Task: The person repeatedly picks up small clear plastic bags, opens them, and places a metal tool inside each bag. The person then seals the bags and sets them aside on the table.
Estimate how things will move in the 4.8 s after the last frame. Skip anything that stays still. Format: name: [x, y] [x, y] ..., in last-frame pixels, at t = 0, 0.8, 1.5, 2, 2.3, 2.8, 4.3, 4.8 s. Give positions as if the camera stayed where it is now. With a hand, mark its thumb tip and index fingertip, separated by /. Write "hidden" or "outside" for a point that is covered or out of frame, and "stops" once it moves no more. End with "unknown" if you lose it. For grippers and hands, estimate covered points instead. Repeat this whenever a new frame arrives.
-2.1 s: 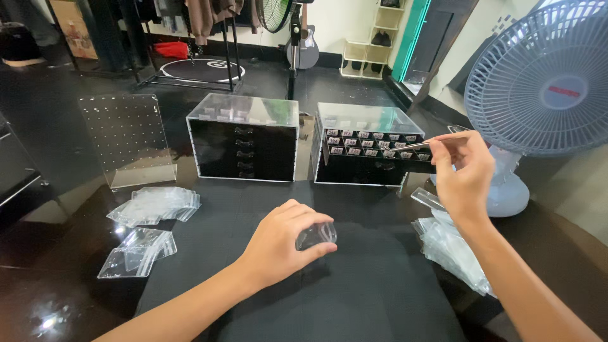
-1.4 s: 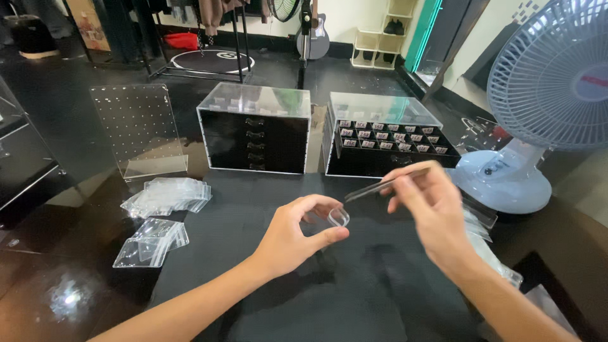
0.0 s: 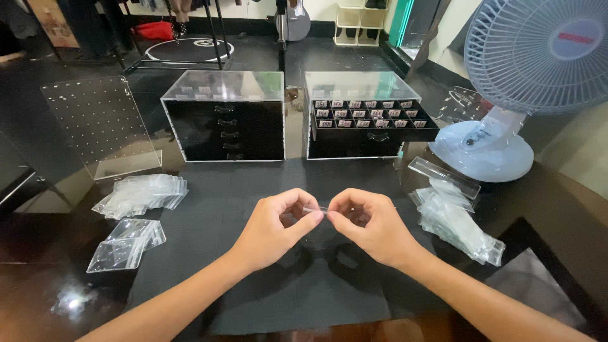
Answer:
small clear zip bag: [316, 215] [323, 213] [282, 216] [113, 246] hidden hidden hidden hidden
left hand: [317, 217]/[316, 217] [319, 217]/[319, 220] [289, 191]/[293, 196] [127, 228]/[134, 229] [186, 220]/[191, 220] [304, 225]/[301, 225] [299, 231]/[292, 233] [298, 233]/[292, 232]
right hand: [332, 216]/[328, 215] [333, 215]/[331, 214] [347, 205]/[344, 201] [460, 193]/[456, 197] [450, 192]/[446, 197] [450, 192]/[446, 186] [447, 193]/[441, 193] [451, 188]/[470, 188]

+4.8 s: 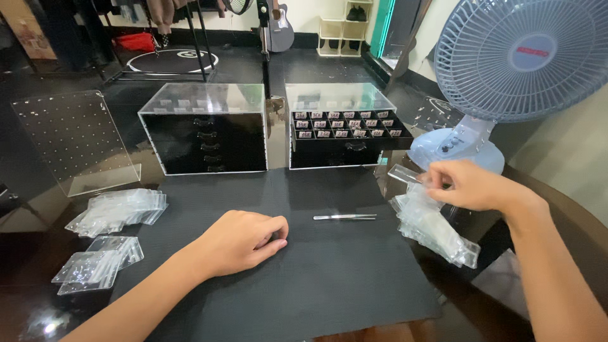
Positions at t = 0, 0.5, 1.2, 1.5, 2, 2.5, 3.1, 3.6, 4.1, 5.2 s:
small clear zip bag: hidden hidden [419, 196] [418, 189] [351, 194] [296, 234] [308, 257] [296, 244] [294, 243] [296, 236]
left hand: [281, 243]/[274, 242] [279, 242]/[274, 243] [279, 243]/[274, 242] [279, 242]/[273, 243] [289, 217]/[300, 235] [285, 214]/[294, 220] [306, 241]/[305, 238] [295, 232]/[302, 229] [288, 228]/[293, 230] [304, 243]/[303, 225]
right hand: [429, 193]/[445, 192] [428, 196]/[432, 200] [430, 191]/[431, 195] [417, 197]/[424, 184] [354, 195]/[341, 188] [315, 222]/[310, 210] [316, 227]/[309, 233] [311, 233]/[305, 213] [309, 233]/[298, 220] [310, 227]/[309, 225]

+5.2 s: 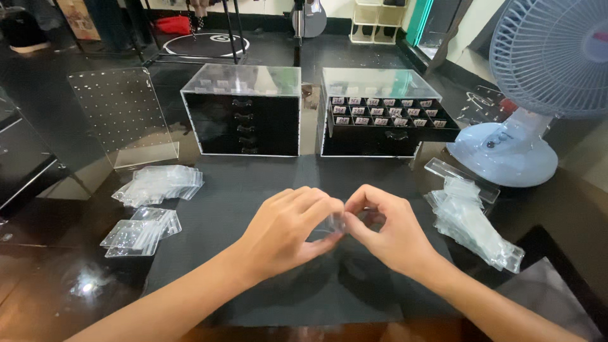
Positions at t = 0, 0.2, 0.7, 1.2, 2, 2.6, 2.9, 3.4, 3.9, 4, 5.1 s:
metal tweezers: hidden hidden [369, 207] [442, 126] [437, 107] [435, 109] [444, 101] [367, 161] [367, 199] [367, 205] [367, 205]
small clear zip bag: [330, 225] [328, 216] [305, 198] [313, 208] [315, 213] [315, 214] [316, 208] [313, 203] [313, 215] [314, 219] [336, 207]
left hand: [338, 232]/[339, 214] [334, 224]/[343, 200] [313, 203]/[316, 180] [322, 216]/[325, 191] [325, 220]/[328, 199] [325, 222]/[329, 200] [329, 217]/[324, 192] [330, 216]/[322, 182] [330, 209]/[322, 207] [335, 213]/[324, 210] [328, 203]/[333, 212]
right hand: [344, 217]/[343, 214] [346, 212]/[347, 210] [375, 209]/[373, 210] [430, 135]/[432, 122] [440, 102]/[446, 101] [437, 102]/[445, 102] [447, 95]/[457, 94] [371, 157]/[373, 153] [365, 198]/[362, 188] [355, 194]/[350, 190] [350, 207]/[349, 209]

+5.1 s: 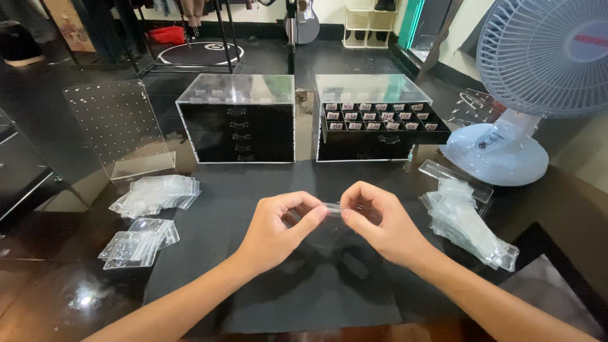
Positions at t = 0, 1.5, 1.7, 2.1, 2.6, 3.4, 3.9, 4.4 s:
small clear zip bag: [330, 213] [296, 196] [268, 168] [110, 258] stops
small clear zip bag: hidden hidden hidden hidden [477, 213] [359, 208] [344, 219] [337, 221]
left hand: [322, 210]/[327, 218] [293, 178]/[301, 180] [258, 150]/[269, 147] [109, 200]/[118, 190] [154, 210]/[159, 200] [342, 207]/[348, 206] [338, 210]/[339, 194] [340, 213]/[346, 201]
right hand: [344, 212]/[344, 215] [458, 227]/[459, 211] [459, 221]/[461, 211] [469, 222]/[467, 205] [484, 207]/[491, 210] [362, 198]/[358, 177] [355, 201]/[350, 200] [352, 204]/[346, 212]

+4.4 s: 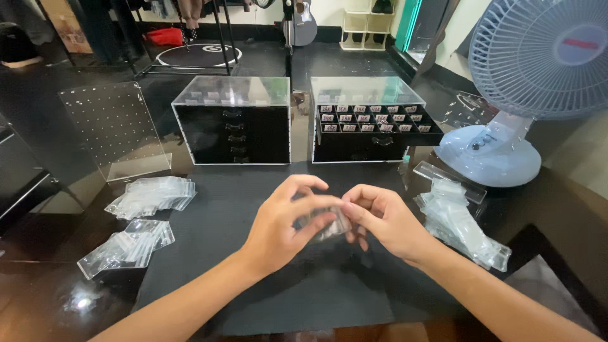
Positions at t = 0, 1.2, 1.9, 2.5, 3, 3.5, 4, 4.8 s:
metal tweezers: hidden hidden [359, 209] [373, 178] [361, 190] [356, 204] [432, 126] [419, 118]
small clear zip bag: [329, 221] [323, 220] [314, 210] [308, 206] [310, 207] [317, 213] [311, 209] [316, 215]
left hand: [332, 214]/[337, 202] [337, 235]/[334, 201] [324, 221]/[325, 192] [324, 220]/[322, 186] [328, 223]/[325, 186] [332, 227]/[331, 192] [330, 224]/[324, 191] [333, 232]/[331, 200]
right hand: [344, 205]/[339, 213] [338, 221]/[337, 212] [363, 202]/[360, 198] [373, 183]/[364, 174] [358, 196]/[354, 186] [345, 210]/[338, 199] [434, 123]/[436, 123] [423, 113]/[417, 117]

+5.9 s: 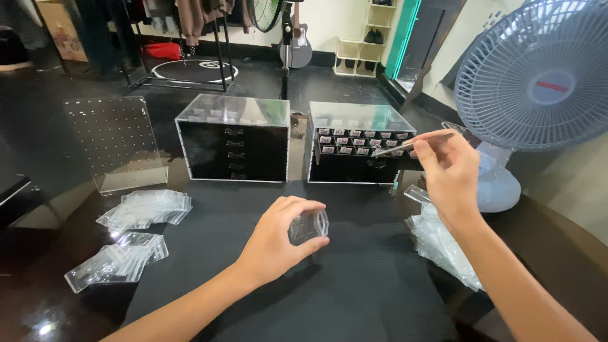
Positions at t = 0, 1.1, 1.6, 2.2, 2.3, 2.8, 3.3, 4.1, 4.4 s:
metal tweezers: [412, 144] [354, 229] stops
small clear zip bag: [309, 227] [308, 235] [320, 234] [331, 228] [330, 229] [328, 227] [302, 217] [119, 250] hidden
left hand: [326, 240]/[324, 209] [312, 218]/[315, 225] [325, 231]/[326, 236] [325, 230]/[325, 230] [324, 232]/[327, 235] [324, 227]/[327, 232] [296, 194]/[304, 197] [129, 221]/[142, 222] [114, 241]/[121, 236]
right hand: [417, 142]/[415, 142] [342, 221]/[337, 219] [334, 233]/[332, 234] [340, 228]/[339, 232] [338, 232]/[338, 233] [335, 228]/[331, 228] [363, 205]/[358, 199] [441, 218]/[441, 220] [438, 220]/[437, 205]

